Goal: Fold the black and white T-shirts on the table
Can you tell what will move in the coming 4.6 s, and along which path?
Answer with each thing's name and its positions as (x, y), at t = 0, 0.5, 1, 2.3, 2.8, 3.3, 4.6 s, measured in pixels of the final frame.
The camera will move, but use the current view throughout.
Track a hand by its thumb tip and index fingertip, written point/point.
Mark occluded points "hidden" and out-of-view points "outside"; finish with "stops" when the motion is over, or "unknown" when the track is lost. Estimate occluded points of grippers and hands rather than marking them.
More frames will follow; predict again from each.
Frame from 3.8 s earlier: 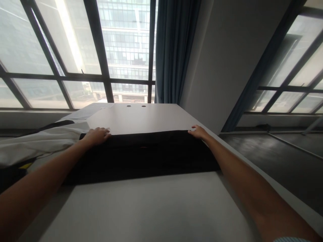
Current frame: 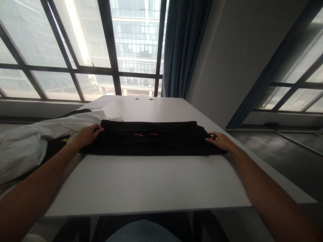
right hand: (206, 139)/(207, 135) (205, 139)/(206, 137) (205, 140)/(205, 138) (206, 141)/(205, 138) (206, 141)/(206, 138) (208, 142)/(207, 138) (196, 138)/(205, 136)

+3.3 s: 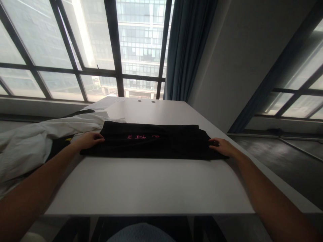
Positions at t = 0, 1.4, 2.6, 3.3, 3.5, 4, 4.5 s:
black T-shirt with pink print: (152, 141) (152, 141) (150, 158) (147, 141) (146, 140) (153, 140) (153, 142)
left hand: (105, 140)/(102, 139) (108, 137)/(105, 128) unknown
right hand: (209, 146)/(208, 142) (197, 142)/(206, 140) (178, 114)/(178, 111) (177, 133)/(171, 131) (172, 135)/(168, 135) (182, 136)/(178, 137) (172, 155)/(162, 153)

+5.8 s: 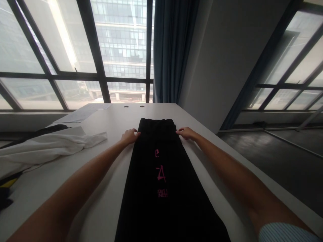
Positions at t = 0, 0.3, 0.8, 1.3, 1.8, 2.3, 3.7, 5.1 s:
black T-shirt with pink print: (163, 182) (161, 179) (154, 175) (151, 171) (150, 165) (149, 173) (148, 173) (149, 169)
left hand: (143, 132)/(140, 129) (145, 126)/(144, 124) (129, 118)/(128, 115) (126, 125)/(123, 122) (138, 171)/(139, 157) (148, 222)/(154, 189) outside/(160, 204) (117, 204)/(128, 190)
right hand: (174, 133)/(177, 132) (172, 131)/(171, 127) (161, 122)/(159, 119) (150, 129)/(151, 123) (162, 156)/(160, 148) (176, 224)/(157, 183) (160, 193)/(152, 172) (184, 167)/(172, 166)

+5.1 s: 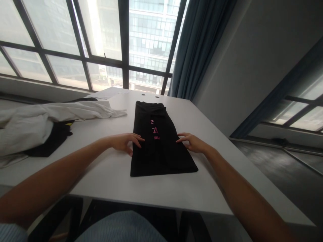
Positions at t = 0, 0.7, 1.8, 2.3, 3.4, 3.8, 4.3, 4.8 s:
black T-shirt with pink print: (157, 139) (154, 148) (151, 131) (152, 129) (152, 131) (152, 129) (151, 146) (151, 146)
left hand: (132, 154)/(140, 148) (126, 157)/(131, 155) (135, 129)/(131, 122) (133, 127)/(134, 121) (129, 153)/(137, 142) (130, 144)/(131, 147) (139, 136)/(138, 132) (131, 136)/(136, 130)
right hand: (185, 145)/(176, 143) (184, 160)/(176, 160) (174, 137)/(172, 128) (175, 136)/(170, 128) (172, 157)/(166, 144) (175, 148)/(171, 150) (170, 138)/(171, 133) (176, 141)/(172, 138)

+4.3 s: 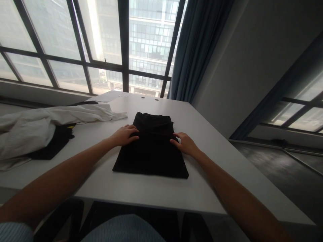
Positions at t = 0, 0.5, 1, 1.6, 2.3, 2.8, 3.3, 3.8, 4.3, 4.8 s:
black T-shirt with pink print: (151, 148) (152, 149) (152, 148) (152, 146) (153, 147) (151, 146) (153, 145) (155, 131) (153, 137) (154, 136)
left hand: (140, 138)/(139, 135) (132, 138)/(137, 133) (139, 139)/(139, 136) (149, 151)/(153, 143) (151, 157)/(158, 146) (134, 147)/(141, 143) (128, 146)/(130, 146) unknown
right hand: (170, 141)/(171, 135) (176, 143)/(173, 140) (178, 145)/(172, 144) (157, 153)/(155, 141) (160, 150)/(159, 138) (171, 150)/(163, 146) (181, 148)/(173, 149) (177, 138)/(177, 139) (172, 139)/(175, 139) (174, 137)/(176, 134)

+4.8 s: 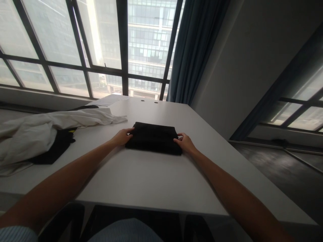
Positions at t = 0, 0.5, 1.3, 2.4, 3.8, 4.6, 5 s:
black T-shirt with pink print: (154, 138) (153, 138) (154, 138) (144, 149) (148, 153) (149, 150) (174, 144)
left hand: (132, 135)/(136, 129) (134, 134)/(137, 127) (140, 151)/(140, 135) (121, 136)/(126, 138) (138, 138)/(135, 131) (119, 129)/(119, 130) (120, 131)/(120, 132)
right hand: (174, 139)/(175, 136) (174, 138)/(173, 132) (167, 142)/(167, 137) (163, 162)/(164, 159) (140, 132)/(142, 128) (150, 131)/(154, 136) (175, 132)/(178, 136)

